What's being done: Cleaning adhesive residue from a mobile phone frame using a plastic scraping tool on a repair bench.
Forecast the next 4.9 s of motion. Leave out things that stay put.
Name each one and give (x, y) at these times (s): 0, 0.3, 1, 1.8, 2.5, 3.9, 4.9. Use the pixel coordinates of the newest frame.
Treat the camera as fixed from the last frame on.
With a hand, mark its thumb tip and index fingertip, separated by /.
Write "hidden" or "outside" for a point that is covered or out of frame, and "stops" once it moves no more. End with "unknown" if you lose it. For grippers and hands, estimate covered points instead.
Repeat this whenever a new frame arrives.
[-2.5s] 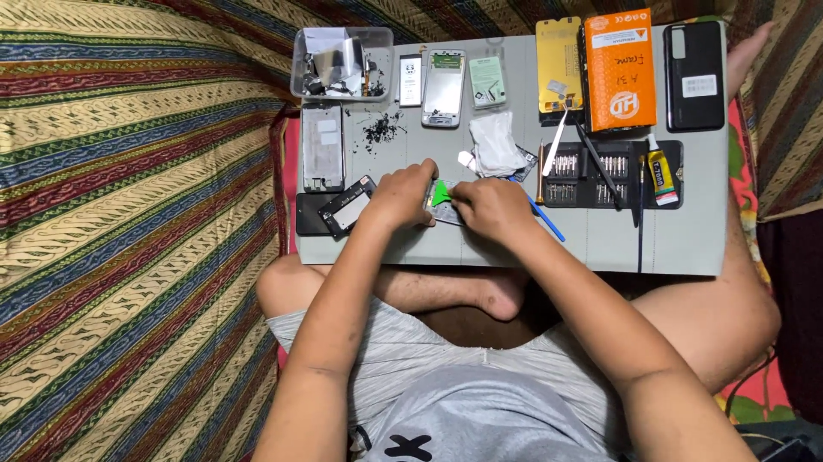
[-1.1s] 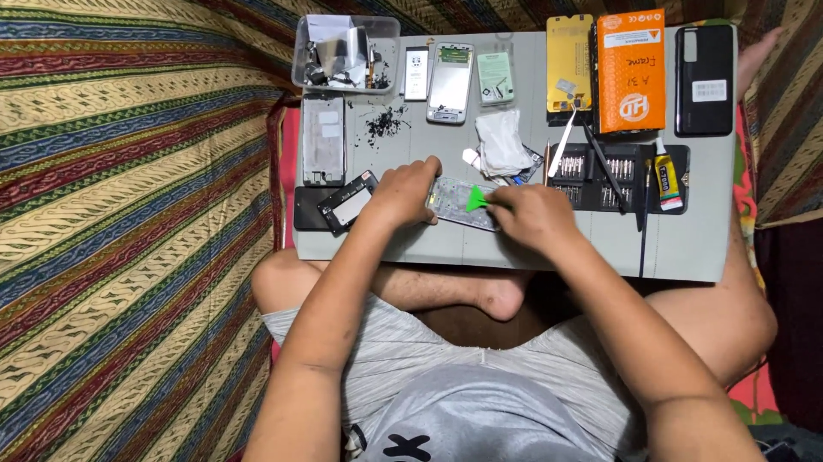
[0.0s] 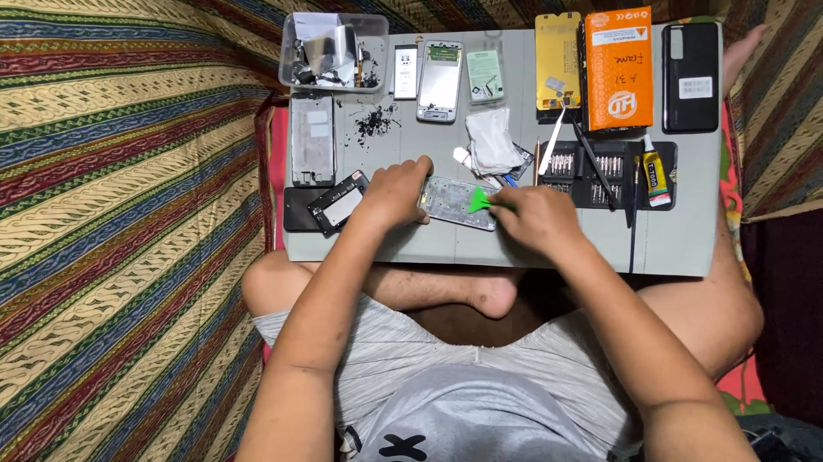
green plastic scraper: (484, 201) (494, 204) (481, 199) (439, 190) (513, 201) (451, 201) (512, 200)
left hand: (423, 219)/(427, 174) (423, 219)/(427, 174) (424, 218)/(427, 172) (425, 219)/(426, 172) (426, 224)/(426, 178) (427, 235)/(429, 179) (458, 247)/(416, 201)
right hand: (500, 209)/(496, 203) (511, 211)/(506, 206) (497, 208)/(493, 203) (451, 195)/(444, 187) (517, 211)/(514, 193) (449, 204)/(452, 199) (506, 199)/(513, 197)

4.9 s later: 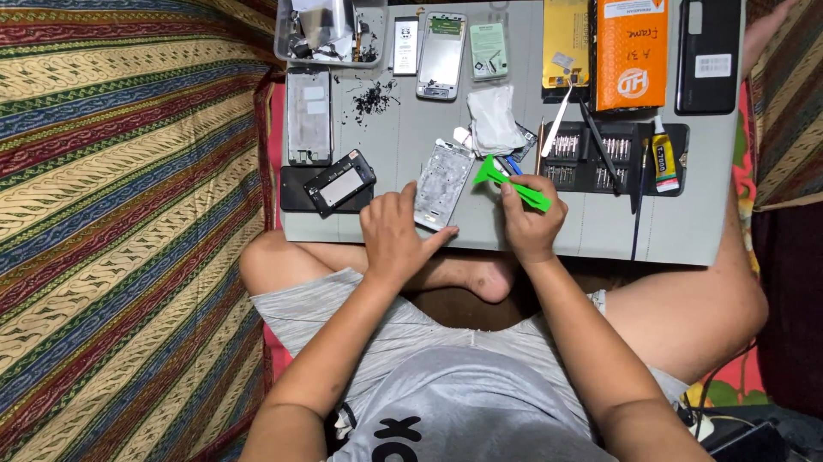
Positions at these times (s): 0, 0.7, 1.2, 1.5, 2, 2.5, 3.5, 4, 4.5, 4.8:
green plastic scraper: (512, 185) (483, 183) (478, 176) (460, 167) (467, 171) (465, 171) (460, 174) (479, 175) (463, 175) (465, 178)
left hand: (455, 231)/(414, 184) (431, 195)/(423, 152) (430, 181)/(432, 142) (427, 181)/(432, 142) (431, 182)/(435, 143) (431, 183)/(436, 143) (443, 182)/(443, 149) (441, 184)/(439, 146) stops
right hand: (505, 183)/(513, 181) (478, 177)/(481, 178) (473, 171)/(474, 174) (456, 164)/(459, 166) (465, 164)/(467, 168) (462, 166)/(463, 168) (450, 173)/(457, 172) (475, 167)/(471, 171) (456, 176)/(455, 170) (457, 177)/(456, 172)

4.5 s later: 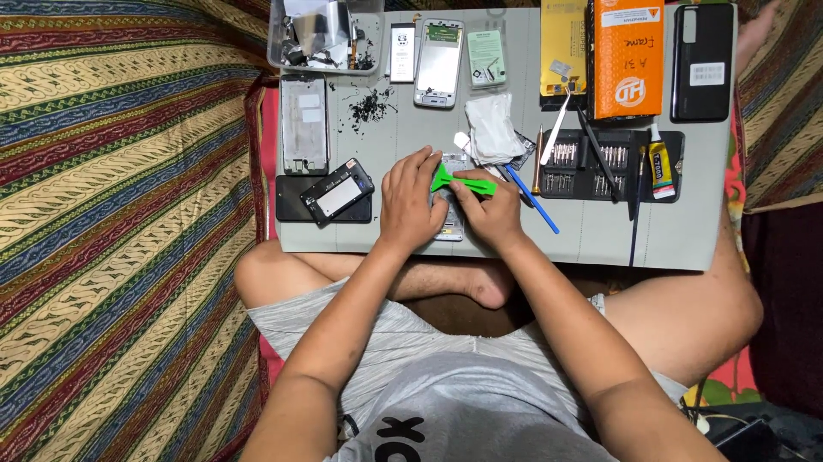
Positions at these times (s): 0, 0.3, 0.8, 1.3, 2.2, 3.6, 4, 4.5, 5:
right hand: (456, 183)/(455, 177) (458, 185)/(457, 180) (455, 182)/(454, 178) (464, 180)/(462, 182) (450, 188)/(452, 179) (438, 177)/(443, 182) (453, 175)/(459, 183) (445, 176)/(453, 180) (438, 176)/(448, 179)

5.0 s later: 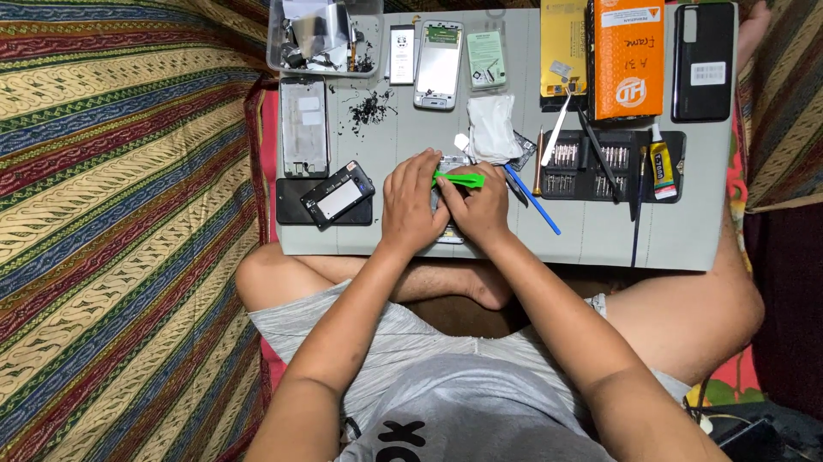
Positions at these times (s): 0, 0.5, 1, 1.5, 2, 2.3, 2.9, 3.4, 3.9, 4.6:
green plastic scraper: (457, 178) (455, 181) (456, 182) (459, 184) (459, 184) (469, 183) (473, 184) (467, 186) (462, 187) (478, 183)
right hand: (439, 177)/(448, 180) (440, 181)/(449, 183) (440, 180)/(448, 182) (445, 179)/(451, 183) (448, 179)/(454, 185) (455, 178)/(456, 186) (459, 177)/(461, 186) (453, 181)/(455, 186) (448, 182)/(452, 185) (461, 178)/(465, 185)

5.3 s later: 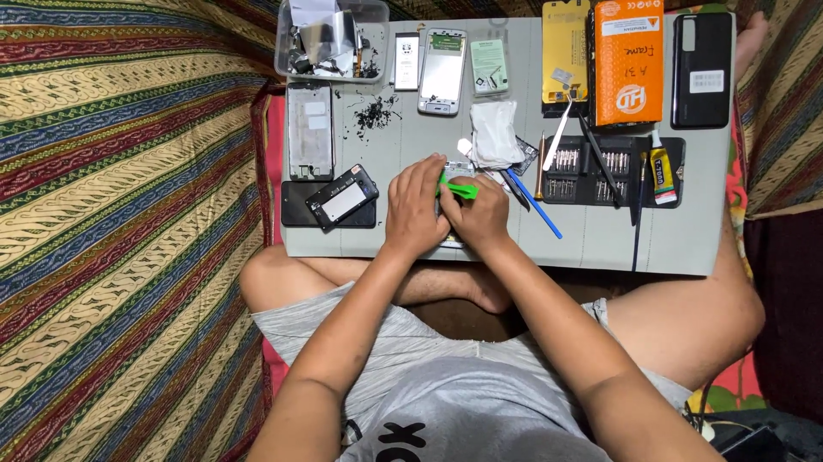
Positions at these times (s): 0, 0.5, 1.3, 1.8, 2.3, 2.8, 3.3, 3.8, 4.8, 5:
green plastic scraper: (457, 187) (460, 187) (468, 190) (468, 189) (471, 190) (467, 189) (465, 189) (458, 190) (456, 191) (476, 191)
right hand: (442, 184)/(452, 187) (448, 182)/(455, 187) (453, 184)/(457, 190) (454, 183)/(458, 189) (455, 182)/(460, 189) (452, 184)/(458, 188) (451, 183)/(458, 189) (448, 184)/(454, 188) (444, 186)/(451, 189) (464, 182)/(469, 190)

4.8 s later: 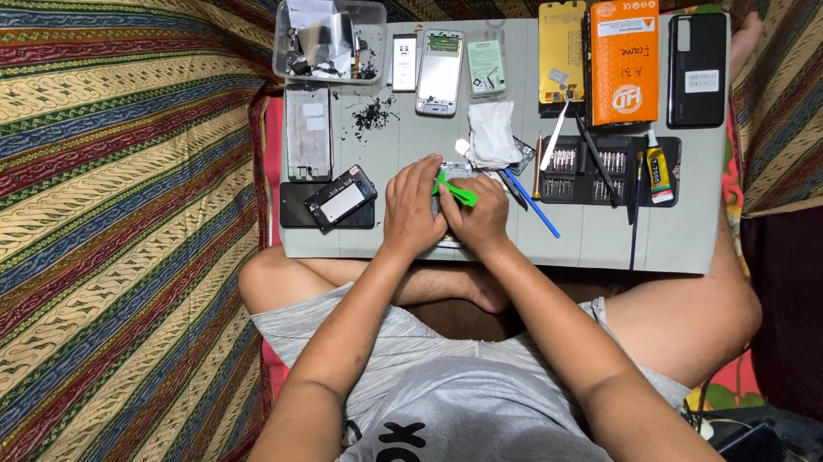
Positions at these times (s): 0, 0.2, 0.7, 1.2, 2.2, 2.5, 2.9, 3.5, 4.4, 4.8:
green plastic scraper: (454, 190) (474, 190) (472, 189) (468, 188) (468, 188) (464, 187) (474, 186) (476, 190) (478, 189) (482, 207)
left hand: (442, 202)/(442, 158) (444, 205)/(441, 159) (444, 204)/(442, 158) (445, 204)/(442, 159) (445, 202)/(443, 159) (445, 202)/(443, 159) (445, 205)/(443, 159) (443, 199)/(440, 159) (424, 184)/(430, 165) (416, 184)/(428, 164)
right hand: (442, 185)/(449, 188) (462, 181)/(467, 189) (458, 180)/(462, 188) (456, 181)/(460, 187) (455, 181)/(461, 188) (449, 181)/(457, 189) (460, 179)/(467, 190) (461, 180)/(463, 185) (460, 177)/(465, 178) (465, 196)/(472, 193)

